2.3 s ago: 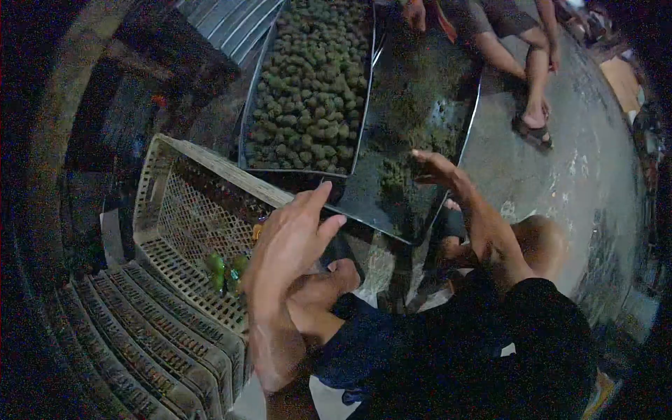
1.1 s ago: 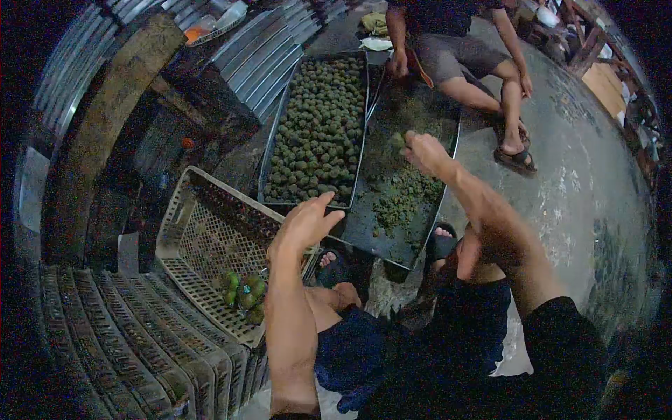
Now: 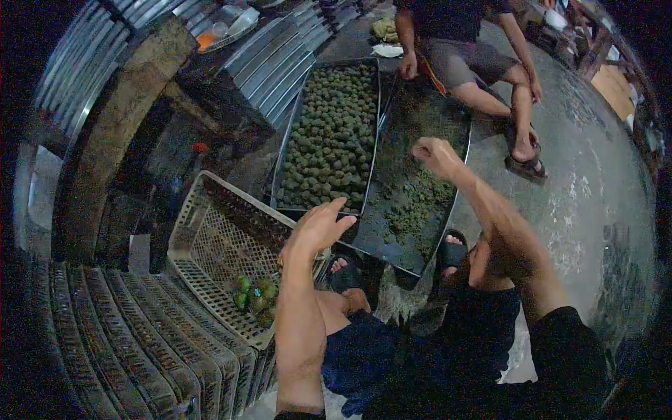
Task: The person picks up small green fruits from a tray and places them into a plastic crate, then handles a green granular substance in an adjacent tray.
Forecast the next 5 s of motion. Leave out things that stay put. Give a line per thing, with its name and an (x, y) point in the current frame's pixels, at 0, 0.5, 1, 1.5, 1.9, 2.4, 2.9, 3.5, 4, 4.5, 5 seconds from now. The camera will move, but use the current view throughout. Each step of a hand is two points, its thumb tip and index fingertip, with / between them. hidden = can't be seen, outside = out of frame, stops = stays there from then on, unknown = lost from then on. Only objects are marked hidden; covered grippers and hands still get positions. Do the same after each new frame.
lump of green paste: (421, 153) (452, 127) (438, 127) (403, 227) (398, 225) (401, 235) (412, 213) (426, 181) (422, 174) (421, 173) (424, 165)
left hand: (351, 218)/(341, 198) (355, 219)/(343, 198) (356, 217)/(345, 195) (335, 229)/(327, 210) (341, 234)/(333, 211) (338, 243)/(331, 216) (348, 236)/(344, 213) (358, 228)/(350, 206) (348, 221)/(338, 200) stops
right hand: (411, 146)/(416, 151) (455, 107)/(448, 111) (440, 106)/(434, 113) (400, 210)/(398, 220) (395, 210)/(393, 226) (396, 237)/(398, 232) (405, 209)/(411, 211) (423, 193)/(426, 178) (414, 176)/(421, 166) (413, 171)/(428, 172) (418, 164)/(431, 164)

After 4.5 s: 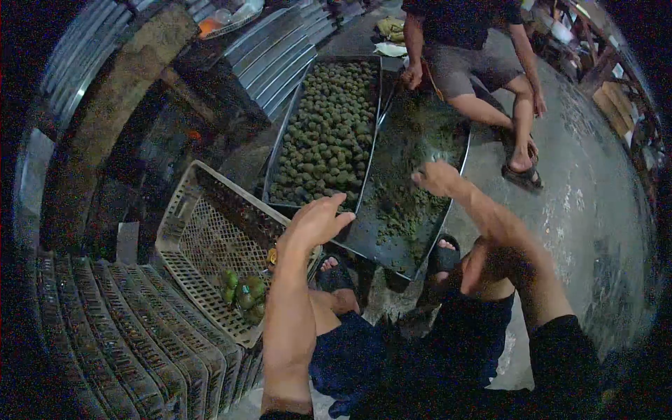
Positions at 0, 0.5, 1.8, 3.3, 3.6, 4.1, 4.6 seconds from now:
lump of green paste: (420, 176) (425, 169) (417, 225) (397, 234) (382, 229) (412, 225) (410, 265)
left hand: (349, 216)/(340, 194) (348, 220)/(338, 198) (342, 224)/(333, 202) (377, 261)/(375, 235) (374, 264)/(370, 236) (354, 258)/(352, 226) (337, 231)/(330, 206)
right hand: (413, 174)/(428, 176) (418, 168)/(431, 169) (423, 205)/(413, 212) (397, 234)/(393, 227) (383, 232)/(379, 224) (411, 229)/(406, 218) (408, 270)/(408, 264)

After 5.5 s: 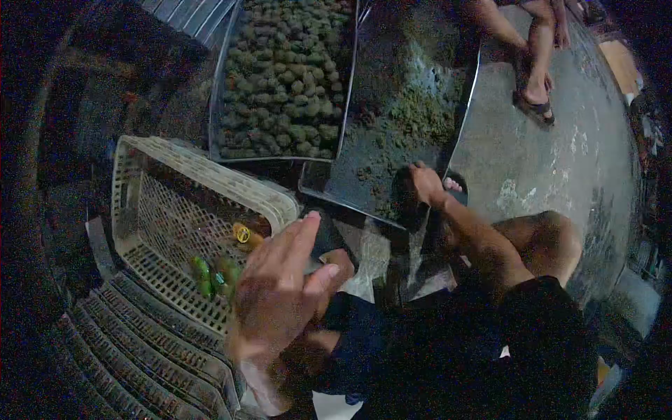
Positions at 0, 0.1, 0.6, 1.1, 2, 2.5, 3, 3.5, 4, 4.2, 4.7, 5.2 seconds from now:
lump of green paste: (416, 176) (412, 178) (413, 192) (412, 167) (459, 96) (485, 100) (447, 107) (475, 92) (500, 79) (502, 74) (418, 152) (380, 177)
left hand: (328, 267)/(309, 217) (336, 268)/(318, 218) (349, 271)/(333, 221) (360, 243)/(340, 197) (390, 255)/(367, 211) (347, 247)/(321, 201) (369, 244)/(341, 193) (377, 244)/(349, 196) (388, 242)/(365, 193) (379, 236)/(355, 188) (337, 259)/(311, 212) (362, 282)/(338, 233)
right hand: (414, 189)/(410, 176) (414, 187)/(406, 170) (413, 202)/(410, 196) (407, 167)/(408, 162) (440, 91)/(443, 88) (472, 91)/(466, 87) (442, 116)/(439, 106) (470, 84)/(473, 102) (500, 52)/(490, 78) (500, 55)/(492, 75) (411, 132)/(413, 148) (369, 162)/(374, 180)

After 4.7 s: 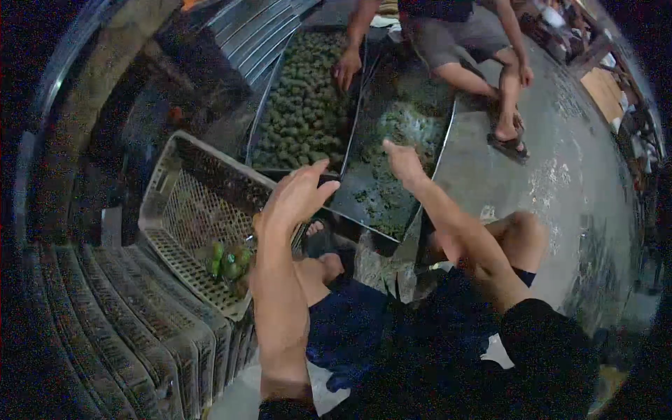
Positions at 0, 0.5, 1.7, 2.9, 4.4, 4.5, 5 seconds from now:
lump of green paste: (392, 155) (373, 194) (395, 178) (413, 123) (461, 97) (456, 99) (441, 92)
left hand: (332, 184)/(320, 163) (345, 196)/(334, 170) (340, 198)/(334, 172) (331, 182)/(321, 161) (360, 183)/(349, 163) stops
right hand: (386, 141)/(389, 153) (365, 181)/(368, 197) (391, 168)/(391, 172) (406, 121)/(414, 123) (463, 77)/(456, 82) (457, 77)/(452, 92) (447, 71)/(432, 79)

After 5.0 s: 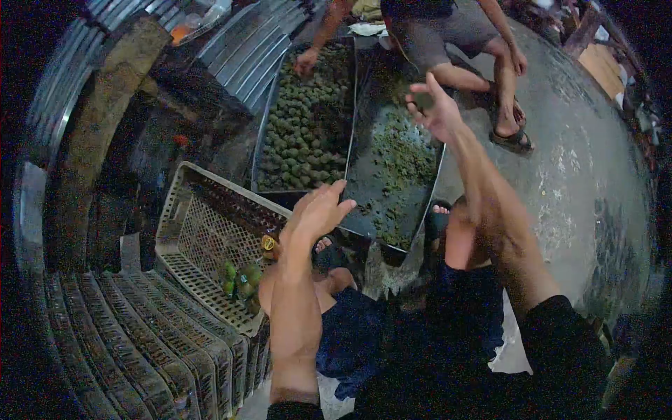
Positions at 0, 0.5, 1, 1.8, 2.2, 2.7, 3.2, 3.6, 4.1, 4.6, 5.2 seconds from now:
lump of green paste: (423, 101) (375, 119) (351, 149) hidden hidden hidden hidden hidden hidden hidden hidden
lump of green paste: hidden hidden hidden hidden (400, 224) (397, 205) (397, 175) (409, 143) (413, 138) (411, 141) (414, 137)
left hand: (352, 203)/(340, 182) (342, 228)/(332, 202) (364, 254)/(361, 216) (358, 247)/(357, 212) (366, 242)/(364, 210) (337, 219)/(329, 194) (336, 207)/(323, 186) (321, 196)/(309, 178) (315, 195)/(303, 177) (324, 192)/(312, 172) (327, 196)/(313, 177)
right hand: (425, 78)/(412, 88) (371, 100)/(367, 112) (356, 136)/(350, 144) (356, 183)/(354, 178) (404, 235)/(396, 230) (397, 206)/(396, 199) (388, 180)/(400, 181) (405, 150)/(411, 144) (407, 146)/(418, 140) (401, 147)/(418, 143) (407, 140)/(415, 140)

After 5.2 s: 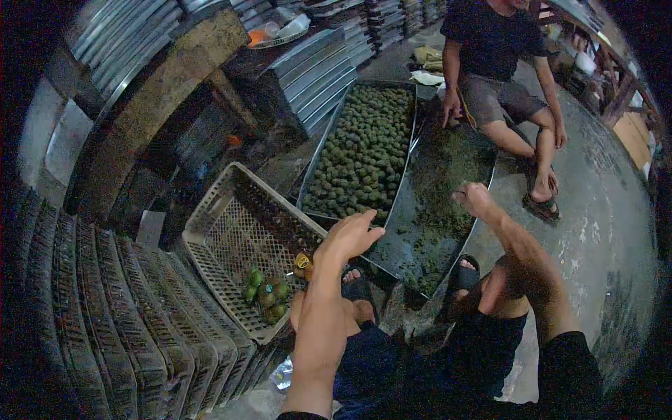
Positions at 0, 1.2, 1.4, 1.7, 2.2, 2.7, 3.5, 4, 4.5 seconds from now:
lump of green paste: (462, 193) (439, 247) (434, 245) (427, 264) (418, 216) (431, 276) (440, 242) (436, 254) (435, 245)
left hand: (382, 231)/(371, 211) (366, 228)/(357, 207) (367, 232)/(357, 211) (364, 233)/(356, 214) (372, 252)/(368, 225) (376, 253)/(373, 226) (381, 242)/(375, 221) (372, 250)/(364, 229) (370, 232)/(362, 212)
right hand: (455, 195)/(461, 197) (444, 222)/(436, 238) (429, 228)/(430, 241) (427, 246)/(421, 260) (413, 209)/(412, 205) (431, 280)/(425, 274) (436, 225)/(434, 232) (431, 244)/(431, 253) (432, 233)/(431, 244)

